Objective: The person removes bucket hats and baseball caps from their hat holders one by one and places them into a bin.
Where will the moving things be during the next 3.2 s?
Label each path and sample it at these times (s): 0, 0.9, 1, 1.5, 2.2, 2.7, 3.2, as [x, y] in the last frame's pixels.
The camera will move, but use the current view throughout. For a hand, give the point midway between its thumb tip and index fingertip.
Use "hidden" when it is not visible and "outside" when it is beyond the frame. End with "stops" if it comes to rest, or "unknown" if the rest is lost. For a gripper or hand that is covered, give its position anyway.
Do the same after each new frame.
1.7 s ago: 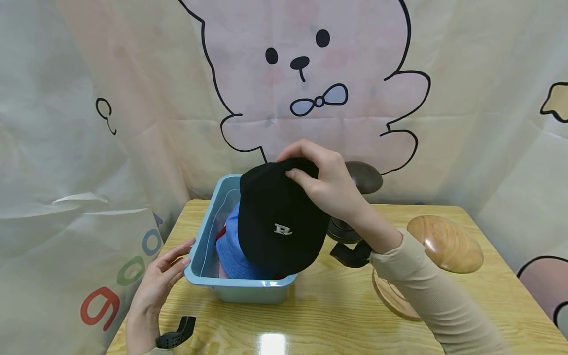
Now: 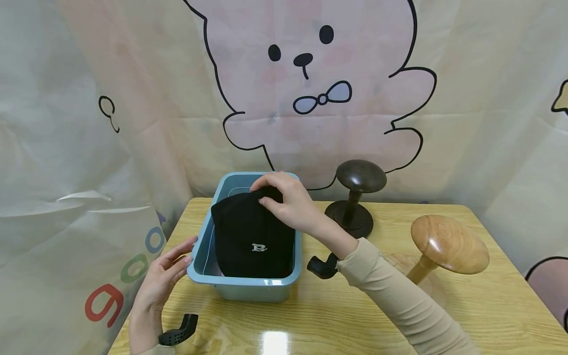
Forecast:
right hand: [258, 195] [257, 201] [254, 209] [249, 220] [251, 215] [254, 220] unknown

